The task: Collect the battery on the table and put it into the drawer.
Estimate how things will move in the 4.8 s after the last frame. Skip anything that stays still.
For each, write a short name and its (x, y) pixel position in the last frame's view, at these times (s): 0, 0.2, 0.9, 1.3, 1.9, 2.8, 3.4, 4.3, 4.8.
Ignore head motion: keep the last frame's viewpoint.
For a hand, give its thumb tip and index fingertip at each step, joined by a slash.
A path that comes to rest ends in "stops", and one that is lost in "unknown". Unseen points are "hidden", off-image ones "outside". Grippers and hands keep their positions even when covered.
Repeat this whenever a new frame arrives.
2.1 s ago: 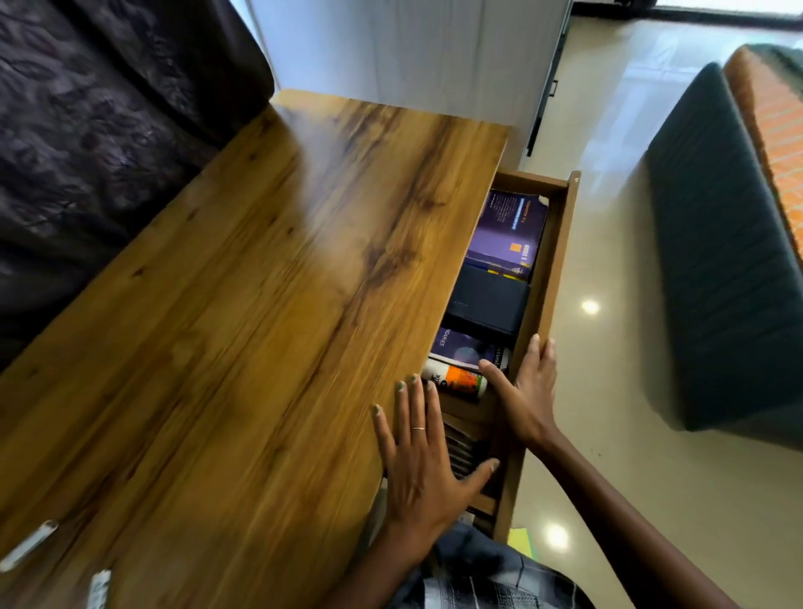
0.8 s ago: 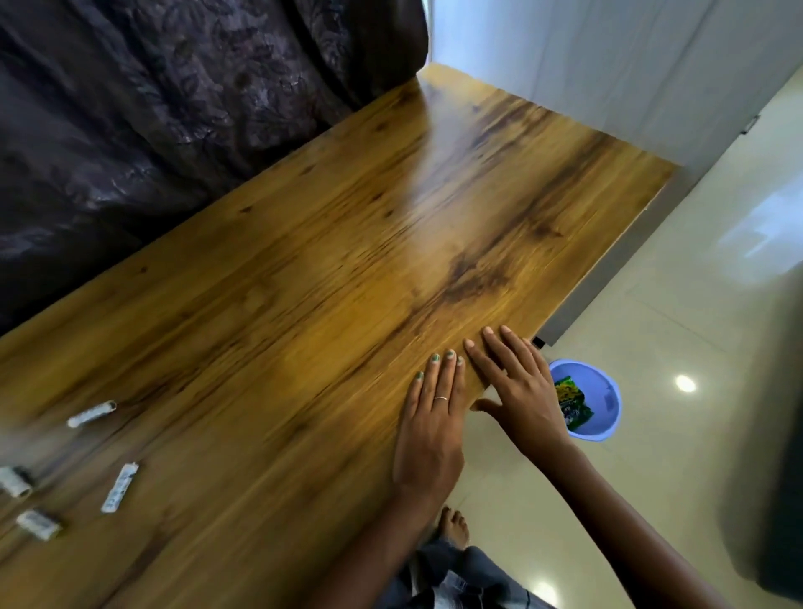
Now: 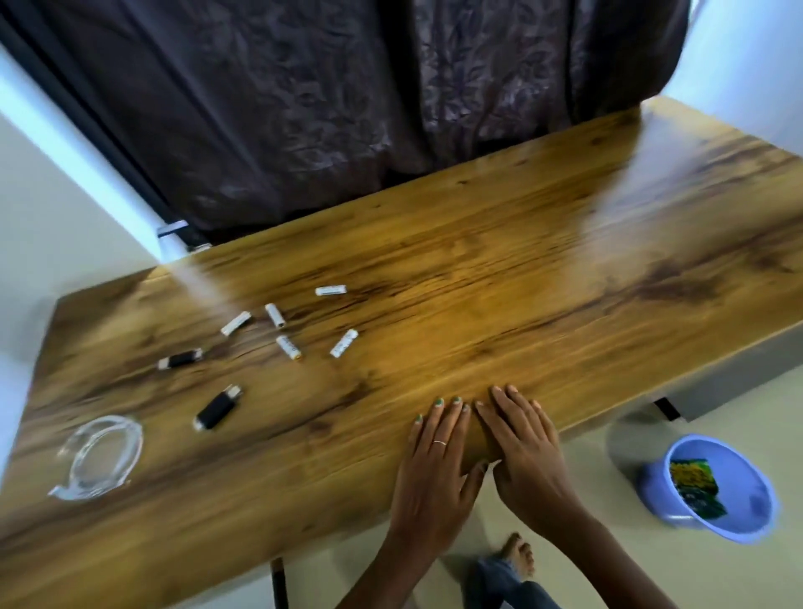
white battery: (344, 343) (344, 343) (344, 343) (344, 343) (325, 363) (240, 431) (250, 432) stops
white battery: (289, 347) (289, 347) (289, 347) (289, 347) (289, 347) (285, 353) (250, 416) (251, 423) (251, 425)
white battery: (275, 315) (275, 315) (275, 315) (275, 315) (275, 315) (275, 315) (275, 315) (252, 384) (261, 415)
left hand: (484, 452)/(466, 412) (399, 501)/(385, 453) (232, 561)/(230, 505) (254, 471)/(257, 430) (250, 402)/(269, 393) (226, 391)/(253, 373) (234, 396)/(264, 381) (232, 406)/(266, 387) (231, 406)/(264, 386)
right hand: (487, 464)/(480, 402) (415, 506)/(405, 445) (288, 476)/(304, 417) (330, 366)/(356, 325) (307, 379)/(312, 336) (283, 359)/(279, 339) (249, 365)/(243, 364) (258, 392)/(254, 382) (324, 298)/(324, 276)

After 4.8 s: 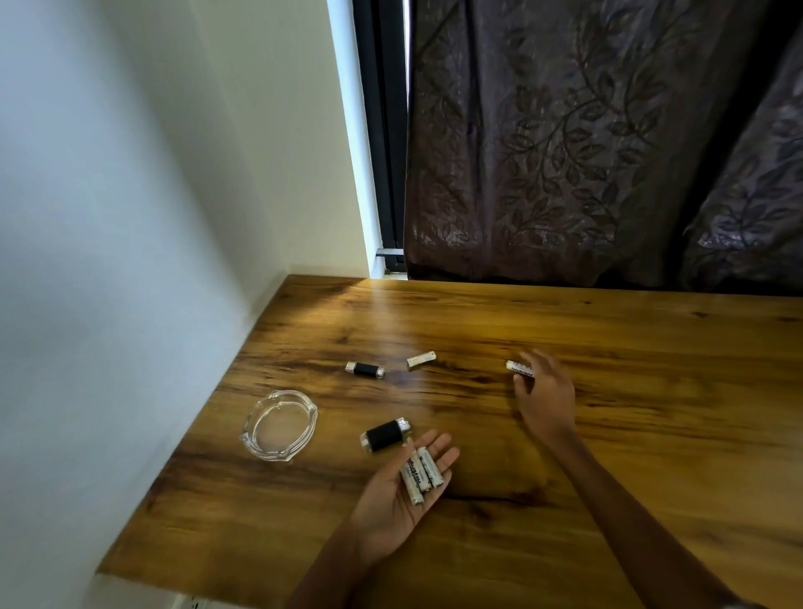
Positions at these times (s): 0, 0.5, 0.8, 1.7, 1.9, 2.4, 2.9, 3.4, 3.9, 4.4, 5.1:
white battery: (410, 483) (411, 482) (412, 485) (406, 494) (406, 494) (400, 507) (320, 531) (259, 463) hidden hidden hidden
white battery: (419, 472) (420, 471) (420, 474) (414, 482) (414, 482) (405, 492) (327, 514) (266, 448) hidden hidden hidden
white battery: (430, 467) (430, 466) (430, 467) (425, 475) (425, 476) (416, 484) (342, 502) (279, 438) hidden hidden hidden
white battery: (519, 369) (473, 407) (429, 451) (428, 459) (427, 460) (423, 474) (351, 489) (289, 426) hidden hidden hidden
white battery: (422, 359) (422, 359) (422, 359) (432, 391) (421, 433) (402, 446) (338, 469) (305, 397) (314, 404) (293, 417) (286, 431)
left hand: (413, 445)/(441, 438) (414, 442)/(442, 438) (418, 445)/(442, 443) (419, 457)/(436, 444) (418, 456)/(435, 449) (412, 451)/(424, 448) (339, 471)/(350, 462) (276, 414)/(292, 413) (256, 400)/(279, 407) (245, 416)/(244, 396) (272, 436)/(233, 402)
right hand: (518, 376)/(524, 354) (477, 417)/(477, 400) (433, 437)/(430, 429) (433, 391)/(431, 384) (421, 428)/(419, 421) (409, 444)/(406, 437) (352, 461)/(345, 451) (308, 410)/(313, 390) (322, 410)/(328, 391) (306, 412)/(305, 396) (292, 413)/(289, 398)

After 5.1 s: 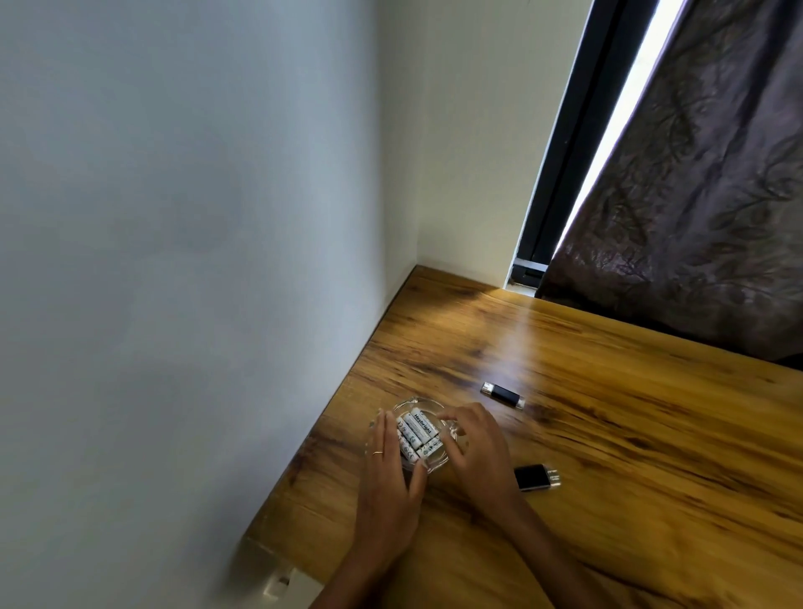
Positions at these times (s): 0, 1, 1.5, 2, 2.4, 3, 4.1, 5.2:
clear glass dish: (417, 434) (419, 437) (419, 437) (419, 437) (419, 437) (419, 437) hidden outside
left hand: (427, 454)/(388, 405) outside/(436, 568) outside outside outside outside unknown
right hand: (440, 430)/(436, 412) outside outside outside outside outside unknown

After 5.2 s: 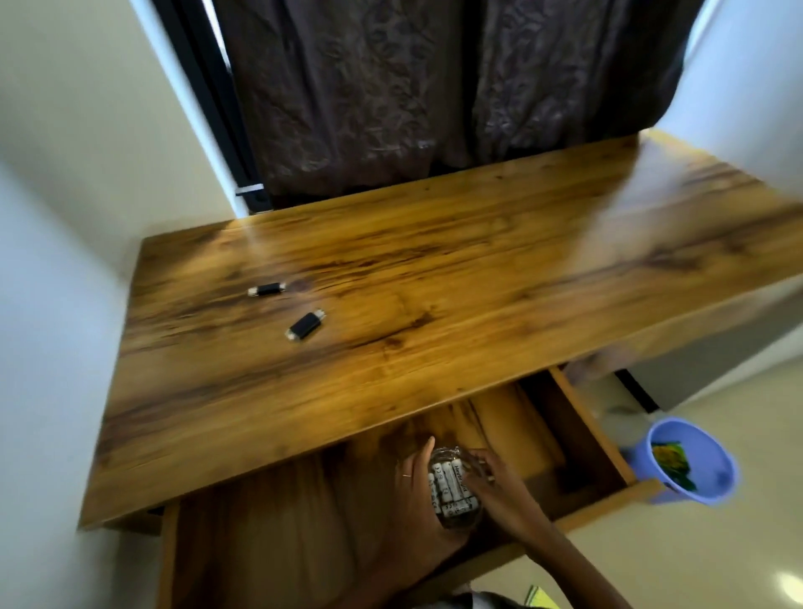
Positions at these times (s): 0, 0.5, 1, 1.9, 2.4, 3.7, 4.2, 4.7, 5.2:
clear glass dish: (454, 486) (492, 480) (492, 476) (558, 455) (546, 460) stops
wide black USB adapter: (305, 325) (305, 325) (305, 325) (305, 325) (305, 325) (258, 368) (259, 366) (274, 369) (424, 439)
slim black USB drive: (266, 290) (266, 290) (266, 290) (266, 290) (266, 290) (266, 290) (271, 300) (386, 367) (463, 433)
left hand: (482, 521)/(434, 433) (521, 522)/(478, 436) (499, 508)/(476, 451) (464, 494)/(448, 444) (422, 432)/(433, 403) (255, 353)/(270, 361) (253, 347)/(275, 358) (270, 355)/(292, 360) (447, 439)/(442, 426)
right hand: (463, 474)/(463, 455) (498, 480)/(505, 451) (491, 475)/(505, 440) (514, 481)/(511, 432) (449, 439)/(442, 434) (281, 333)/(270, 327) (276, 301)/(269, 289) (388, 378)/(388, 361) (469, 448)/(466, 433)

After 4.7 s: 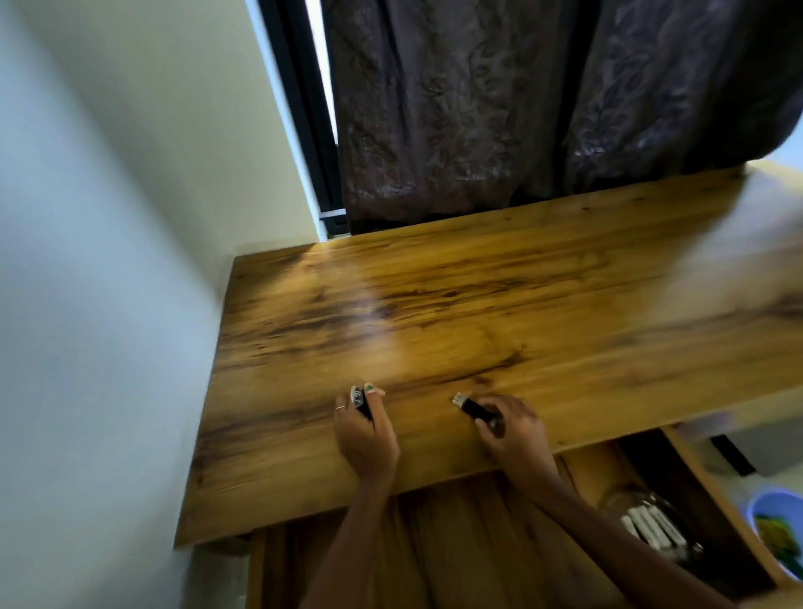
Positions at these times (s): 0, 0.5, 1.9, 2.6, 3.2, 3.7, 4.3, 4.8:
empty wooden drawer: (489, 540) (489, 540) (489, 540) (489, 540) (489, 540) (489, 540) (462, 555) (463, 544)
wide black USB adapter: (361, 402) (552, 509) (605, 594) (617, 596) (627, 599) (703, 600) stops
slim black USB drive: (476, 409) (580, 499) (621, 589) (631, 589) (638, 591) (695, 590) stops
left hand: (363, 389)/(379, 393) (558, 504)/(547, 486) (555, 575)/(568, 557) (557, 581)/(565, 540) (558, 583)/(560, 531) outside/(601, 552) outside/(550, 541) outside/(531, 503)
right hand: (479, 422)/(478, 403) (575, 514)/(573, 497) (602, 574)/(589, 553) (603, 568)/(589, 553) (604, 571)/(588, 557) (596, 607)/(588, 555) outside/(584, 539) (562, 583)/(568, 499)

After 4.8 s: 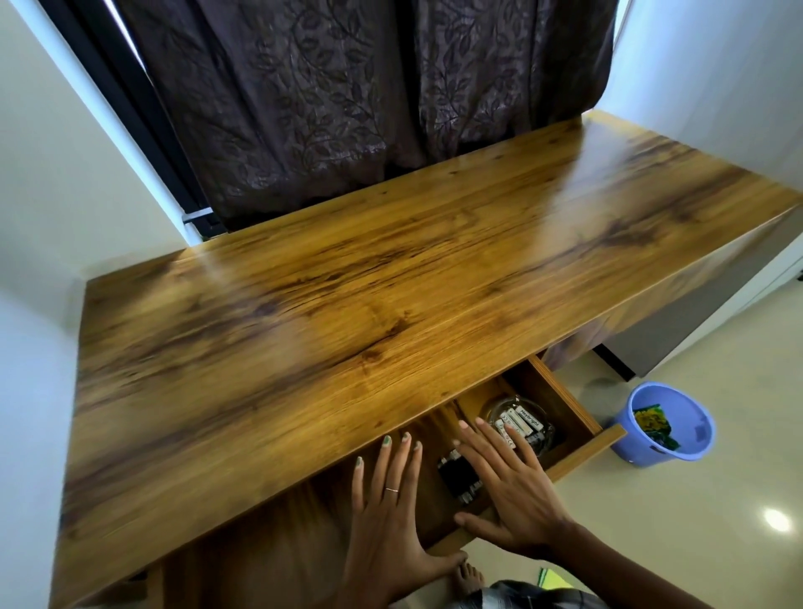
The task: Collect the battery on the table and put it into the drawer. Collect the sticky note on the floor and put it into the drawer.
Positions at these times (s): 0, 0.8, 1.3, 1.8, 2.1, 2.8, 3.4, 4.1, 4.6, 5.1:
empty wooden drawer: (383, 509) (370, 470) (370, 464) (350, 475) (350, 475) (350, 475) (350, 475) (350, 475) hidden hidden
left hand: (475, 548)/(423, 454) (418, 454)/(372, 406) (398, 432)/(375, 398) (402, 427)/(376, 393) (411, 404)/(383, 377) (430, 340)/(412, 319) (531, 343)/(485, 345) (661, 534)/(621, 555) outside outside
right hand: (452, 514)/(455, 441) (411, 436)/(419, 383) (429, 429)/(420, 382) (434, 426)/(420, 383) (429, 401)/(421, 379) (439, 339)/(423, 329) (519, 340)/(489, 343) (639, 503)/(610, 514) (651, 586)/(628, 585) (583, 587)/(565, 577)

